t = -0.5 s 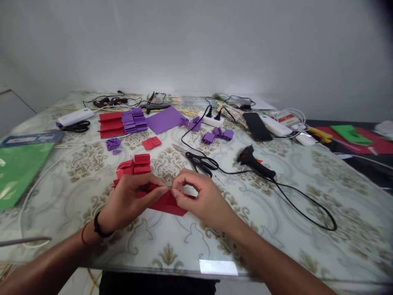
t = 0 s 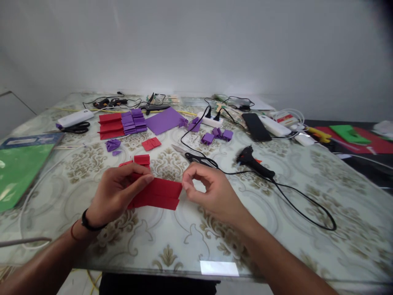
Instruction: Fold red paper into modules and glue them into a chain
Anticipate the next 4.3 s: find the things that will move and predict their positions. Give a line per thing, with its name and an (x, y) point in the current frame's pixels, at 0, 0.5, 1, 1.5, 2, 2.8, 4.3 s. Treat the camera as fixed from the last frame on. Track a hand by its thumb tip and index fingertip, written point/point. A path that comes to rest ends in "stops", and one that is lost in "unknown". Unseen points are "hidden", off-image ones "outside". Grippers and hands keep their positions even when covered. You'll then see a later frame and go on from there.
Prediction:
red paper sheet: (155, 193) (165, 198) (169, 205) (170, 199) (160, 200) (166, 181) (172, 181)
left hand: (151, 175)/(151, 179) (164, 186)/(166, 189) (160, 193)/(162, 198) (158, 180)/(159, 179) (159, 184)/(158, 193) (161, 176)/(157, 187) (162, 182)/(159, 178)
right hand: (185, 185)/(186, 188) (173, 190)/(173, 193) (176, 194)/(177, 197) (175, 186)/(179, 189) (178, 188)/(182, 192) (178, 173)/(189, 166) (178, 178)/(175, 181)

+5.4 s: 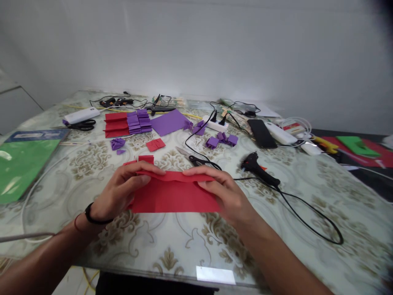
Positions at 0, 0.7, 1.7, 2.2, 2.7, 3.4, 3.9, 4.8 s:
red paper sheet: (174, 193) (172, 190) (169, 205) (167, 198) (166, 189) (164, 194) (166, 200) (170, 228)
left hand: (154, 172)/(161, 175) (163, 174)/(163, 170) (168, 181)/(163, 172) unknown
right hand: (193, 179)/(182, 174) (185, 178)/(183, 173) (170, 193)/(184, 205) (174, 191)/(187, 204) (181, 182)/(185, 196) (180, 184)/(186, 199) (171, 193)/(180, 201) (170, 193)/(179, 205)

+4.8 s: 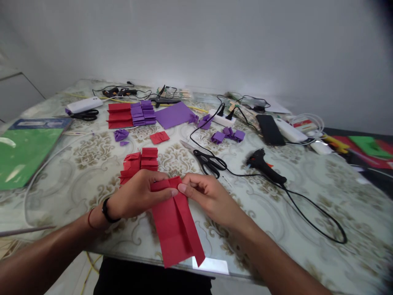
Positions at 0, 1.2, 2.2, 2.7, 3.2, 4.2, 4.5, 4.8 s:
red paper sheet: (174, 220) (172, 211) (169, 203) (164, 185) (170, 198) (175, 218) (174, 211) (173, 206)
left hand: (177, 189)/(157, 195) (173, 172)/(151, 191) (171, 177)/(154, 190) (161, 163)/(156, 173) (170, 172)/(160, 185) (178, 197)/(161, 204) (174, 188)/(151, 192) (173, 186)/(149, 190)
right hand: (175, 185)/(184, 198) (175, 187)/(187, 200) (171, 190)/(178, 197) (172, 191)/(182, 198) (173, 185)/(174, 186) (176, 185)/(181, 196) (177, 184)/(179, 190) (174, 187)/(177, 193)

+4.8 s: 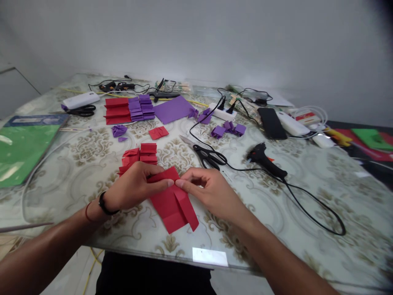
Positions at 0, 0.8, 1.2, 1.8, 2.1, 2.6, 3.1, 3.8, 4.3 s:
red paper sheet: (172, 201) (166, 182) (171, 193) (166, 201) (161, 196) (163, 192) (169, 205) (159, 190) (169, 196)
right hand: (173, 182)/(177, 189) (178, 179)/(181, 184) (180, 181)/(184, 184) (179, 184)/(184, 189) (183, 181)/(187, 188) (182, 181)/(185, 186) (176, 183)/(177, 187) (196, 181)/(197, 182) (178, 180)/(178, 184)

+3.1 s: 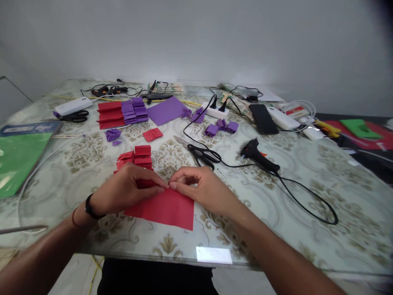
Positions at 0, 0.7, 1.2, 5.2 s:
red paper sheet: (164, 206) (153, 192) (164, 198) (166, 189)
left hand: (162, 187)/(169, 190) (152, 174)/(155, 171) (163, 180)/(167, 181) (163, 178)/(165, 181)
right hand: (170, 184)/(171, 188) (190, 181)/(190, 182) (172, 181)/(172, 185) (191, 263)/(176, 254)

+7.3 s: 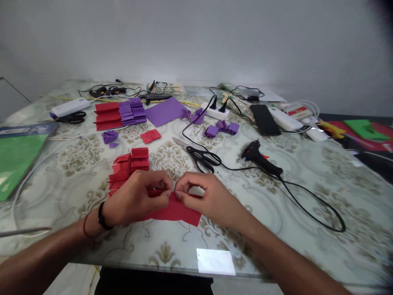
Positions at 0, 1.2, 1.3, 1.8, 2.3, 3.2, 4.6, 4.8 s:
red paper sheet: (170, 210) (179, 214) (178, 218) (164, 184) (167, 173) (167, 195) (170, 215) (170, 210)
left hand: (166, 194)/(170, 196) (171, 191)/(172, 193) (169, 192)/(171, 196) (153, 158)/(152, 162) (159, 169)/(157, 156) unknown
right hand: (177, 194)/(177, 198) (177, 196)/(178, 197) (180, 197)/(180, 198) (193, 177)/(194, 176) (184, 183)/(175, 176) (198, 186)/(181, 162) (185, 217)/(180, 213) (189, 219)/(184, 210)

